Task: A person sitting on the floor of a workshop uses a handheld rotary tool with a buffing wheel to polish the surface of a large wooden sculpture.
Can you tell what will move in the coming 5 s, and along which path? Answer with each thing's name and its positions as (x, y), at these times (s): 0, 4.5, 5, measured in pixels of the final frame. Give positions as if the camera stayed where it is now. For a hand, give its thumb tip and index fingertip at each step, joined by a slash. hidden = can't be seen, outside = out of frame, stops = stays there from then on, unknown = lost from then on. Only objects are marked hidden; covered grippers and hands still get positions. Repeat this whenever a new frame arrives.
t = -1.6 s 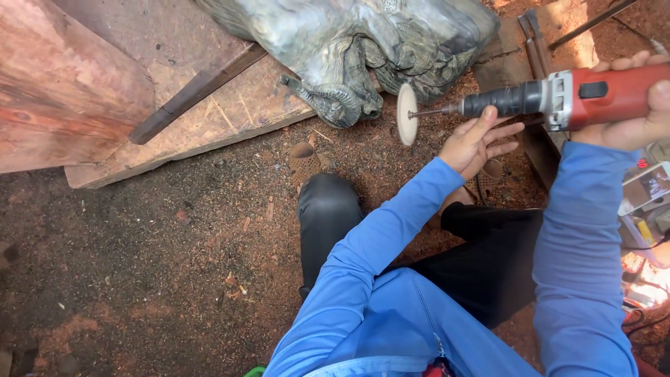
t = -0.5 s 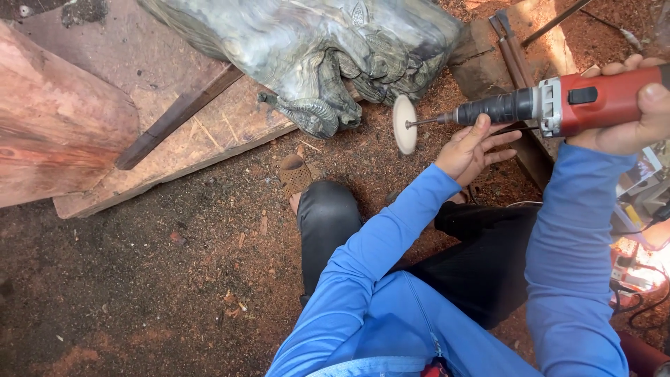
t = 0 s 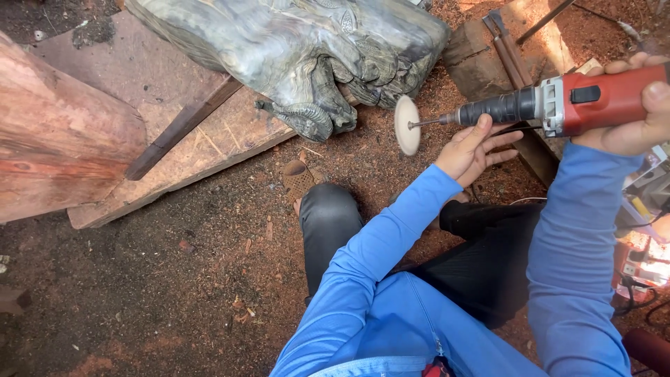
red rotary grinder with buffing wheel: (557, 106) (606, 49) (608, 42)
left hand: (484, 119)/(506, 118) (510, 67)/(542, 59) (523, 62)/(542, 73)

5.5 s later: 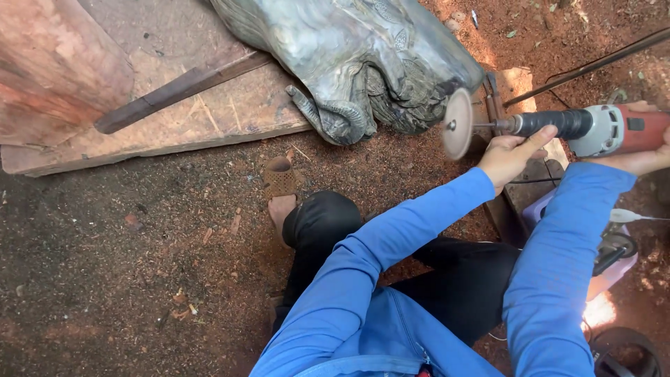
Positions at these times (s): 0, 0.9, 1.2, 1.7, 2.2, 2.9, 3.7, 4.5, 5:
red rotary grinder with buffing wheel: (599, 130) (594, 142) (588, 137) (583, 136) (585, 141) (569, 128) (545, 118) (541, 120) (547, 114)
left hand: (549, 133)/(547, 150) (545, 149)/(545, 155) (538, 143)/(539, 150) (536, 143)/(537, 148) (541, 147)/(538, 155) (523, 136)/(522, 141) (505, 126)/(503, 130) (501, 129)/(498, 132) (507, 122)/(501, 131)
right hand: outside/(663, 110) outside/(660, 117) outside/(651, 118) (666, 139)/(649, 118) (663, 145)/(640, 125) (641, 126)/(622, 107) (604, 108)/(592, 100) (604, 108)/(593, 101) (609, 107)/(593, 96)

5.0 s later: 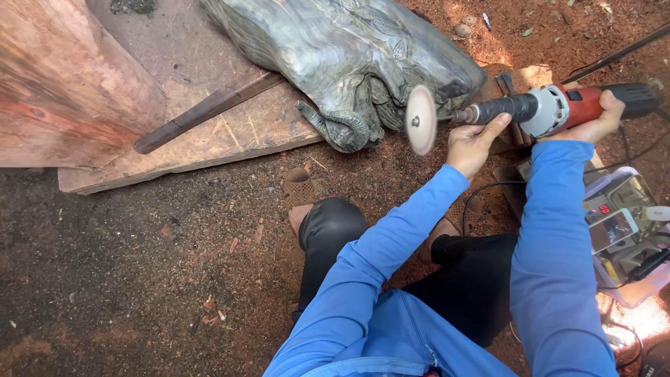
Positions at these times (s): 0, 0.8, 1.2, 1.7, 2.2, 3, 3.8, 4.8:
red rotary grinder with buffing wheel: (546, 111) (543, 103) (540, 92) (547, 83) (549, 95) (567, 122) (567, 136) (576, 137)
left hand: (503, 121)/(501, 131) (489, 120)/(492, 118) (485, 110)/(493, 113) (487, 107)/(496, 105) (491, 117)/(499, 117) (512, 133)/(516, 139) (509, 146)/(517, 148) (539, 140)/(530, 155)
right hand: (612, 99)/(596, 89) (623, 89)/(595, 73) (624, 73)/(597, 57) (632, 60)/(613, 48) (632, 70)/(612, 57) (647, 112)/(630, 99) (651, 125)/(636, 109) (636, 137)/(623, 125)

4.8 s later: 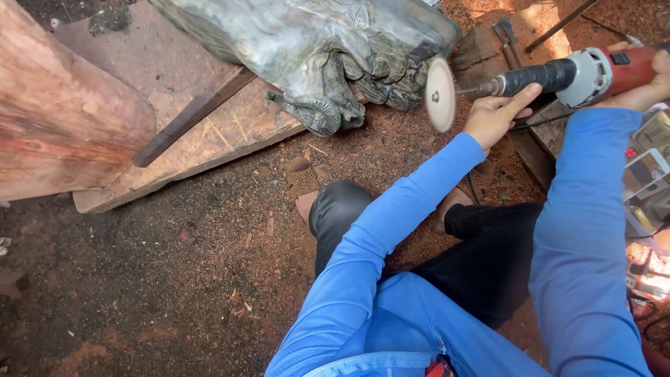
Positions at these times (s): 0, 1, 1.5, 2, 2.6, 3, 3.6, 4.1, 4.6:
red rotary grinder with buffing wheel: (584, 78) (572, 73) (599, 40) (615, 18) (580, 152) (543, 232) (461, 205) (467, 207) (459, 200)
left hand: (532, 94)/(531, 110) (525, 93)/(521, 106) (540, 73)/(542, 86) (545, 53)/(554, 59) (558, 94)/(563, 89) (587, 153)/(582, 160) (488, 145)/(478, 154) (495, 138)/(490, 145) (483, 128)/(488, 131)
right hand: (662, 63)/(648, 49) (646, 53)/(622, 40) unknown

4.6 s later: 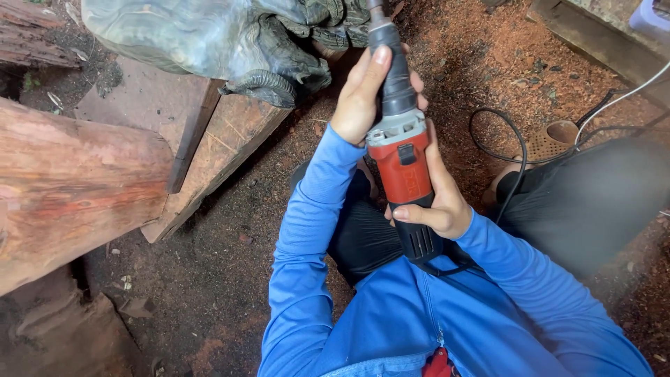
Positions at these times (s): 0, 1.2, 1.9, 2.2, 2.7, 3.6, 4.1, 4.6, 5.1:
red rotary grinder with buffing wheel: (398, 139) (419, 140) (416, 146) (415, 147) (416, 145) (420, 141) (411, 133) (403, 127) (357, 109)
left hand: (381, 53)/(406, 49) (449, 80)/(432, 86) (440, 85)/(422, 87) (439, 87)/(420, 87) (440, 85)/(423, 88) (446, 82)/(430, 85) (439, 66)/(428, 45) (425, 58)/(417, 31) (358, 37)/(359, 19)
right hand: (400, 214)/(428, 118) (414, 209)/(437, 139) (415, 214)/(436, 143) (414, 216)/(435, 145) (415, 218)/(436, 144) (413, 212)/(437, 139) (403, 213)/(436, 124) (395, 207)/(431, 116) (366, 189)/(383, 93)

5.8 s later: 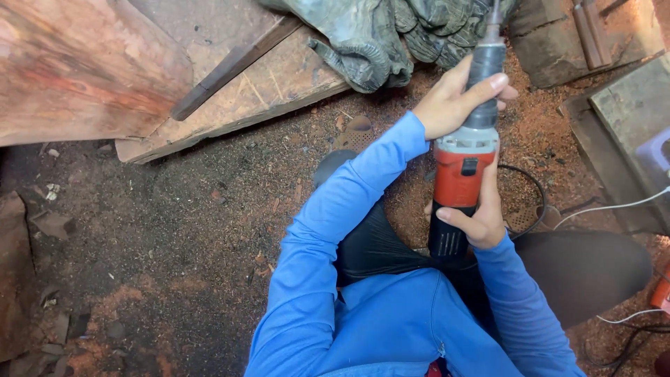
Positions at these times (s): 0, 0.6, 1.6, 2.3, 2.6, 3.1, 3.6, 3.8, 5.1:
red rotary grinder with buffing wheel: (467, 148) (474, 193) (451, 204) (448, 210) (444, 209) (444, 209) (426, 205) (407, 200) (421, 173)
left hand: (499, 84)/(506, 68) (519, 145)/(502, 132) (453, 141)/(455, 135) (459, 149)/(461, 137) (456, 147)/(461, 133) (457, 148)/(459, 133) (437, 140)/(441, 131) (417, 135)/(423, 124) (385, 107)/(413, 101)
right hand: (444, 214)/(493, 140) (451, 238)/(466, 188) (460, 276)/(473, 198) (450, 289)/(465, 209) (446, 290)/(462, 211) (448, 290)/(472, 207) (428, 297)/(457, 197) (401, 293)/(433, 191) unknown

